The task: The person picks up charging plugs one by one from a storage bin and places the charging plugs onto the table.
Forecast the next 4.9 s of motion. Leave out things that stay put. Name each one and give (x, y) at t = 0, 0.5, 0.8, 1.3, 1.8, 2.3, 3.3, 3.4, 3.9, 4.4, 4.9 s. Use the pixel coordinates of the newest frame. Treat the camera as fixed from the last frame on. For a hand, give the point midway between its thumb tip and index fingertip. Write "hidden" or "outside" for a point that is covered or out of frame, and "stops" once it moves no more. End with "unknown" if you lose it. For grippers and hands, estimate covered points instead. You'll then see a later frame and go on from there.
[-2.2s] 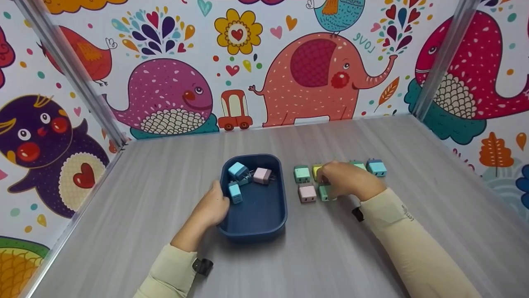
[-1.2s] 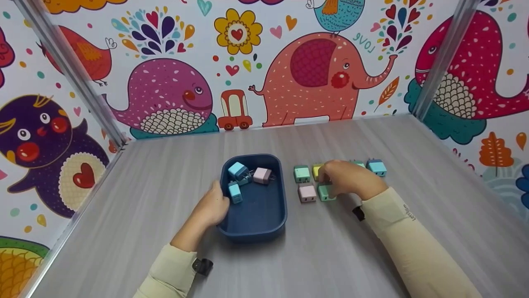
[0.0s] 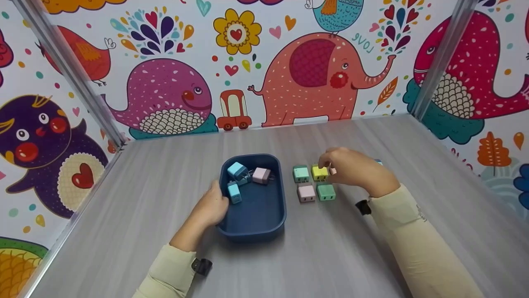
blue charging plug: (234, 193) (234, 193) (234, 193) (234, 193) (234, 193) (235, 199) (248, 202) (249, 202) (250, 205) (250, 207) (251, 209)
right hand: (323, 181) (313, 181) (300, 183) (267, 192) (242, 200) (234, 200) (247, 200) (249, 200) (253, 203) (251, 206) (253, 210)

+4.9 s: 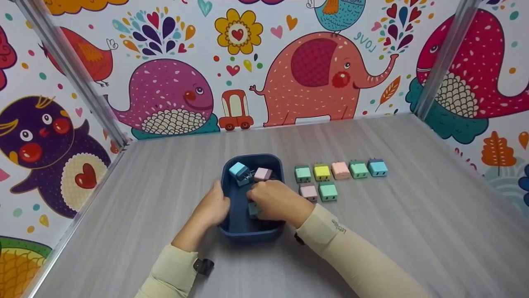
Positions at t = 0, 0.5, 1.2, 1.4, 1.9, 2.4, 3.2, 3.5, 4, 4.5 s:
blue charging plug: (253, 209) (256, 204) (268, 190) (271, 186) (293, 179) (318, 175) (345, 183) (348, 186) stops
right hand: (254, 210) (254, 207) (264, 193) (268, 189) (289, 183) (314, 181) (341, 187) (343, 189) stops

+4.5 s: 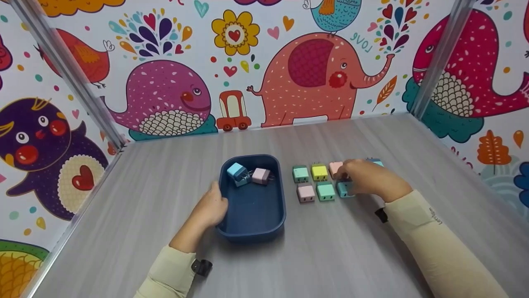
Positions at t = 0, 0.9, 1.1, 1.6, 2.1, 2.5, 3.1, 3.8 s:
right hand: (341, 192) (340, 192) (340, 192) (341, 191) (337, 188) (321, 186) (281, 184) (251, 173)

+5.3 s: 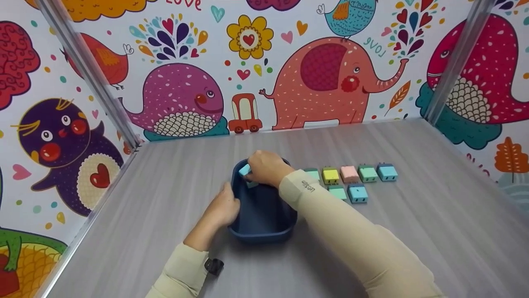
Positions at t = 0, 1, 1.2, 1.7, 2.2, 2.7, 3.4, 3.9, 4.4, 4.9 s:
blue charging plug: (252, 183) (259, 193) (262, 201) (263, 204) (266, 202) (262, 202) (264, 204) (264, 205) (266, 201) (269, 196)
right hand: (249, 178) (264, 197) (267, 204) (267, 205) (262, 195) (265, 204) (265, 202) (263, 206) (263, 204) (264, 201)

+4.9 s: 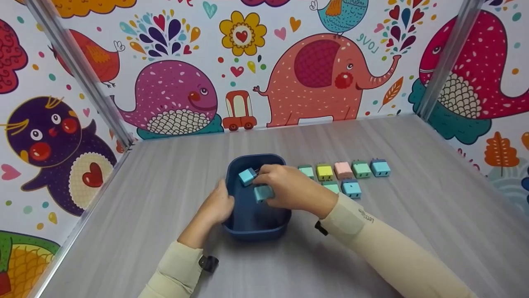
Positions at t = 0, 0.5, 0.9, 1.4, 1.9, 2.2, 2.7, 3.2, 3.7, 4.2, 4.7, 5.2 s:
blue charging plug: (264, 193) (274, 187) (291, 179) (317, 172) (350, 174) (365, 177) (370, 182) (371, 184) stops
right hand: (258, 198) (270, 192) (287, 185) (313, 176) (345, 180) (359, 182) (366, 186) (366, 188) (365, 191) (366, 191) (366, 189) (333, 177)

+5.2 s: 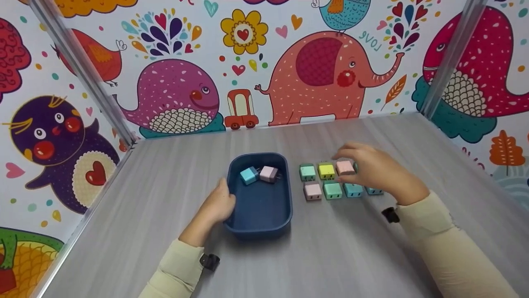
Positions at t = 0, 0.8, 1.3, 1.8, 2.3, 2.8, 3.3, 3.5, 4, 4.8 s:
pink charging plug: (268, 174) (268, 174) (265, 176) (265, 174) (263, 186) (261, 192) (260, 200) stops
right hand: (334, 176) (271, 183) (263, 182) (264, 190) (264, 194) (260, 193) (254, 203) (253, 201) (259, 202) (256, 205)

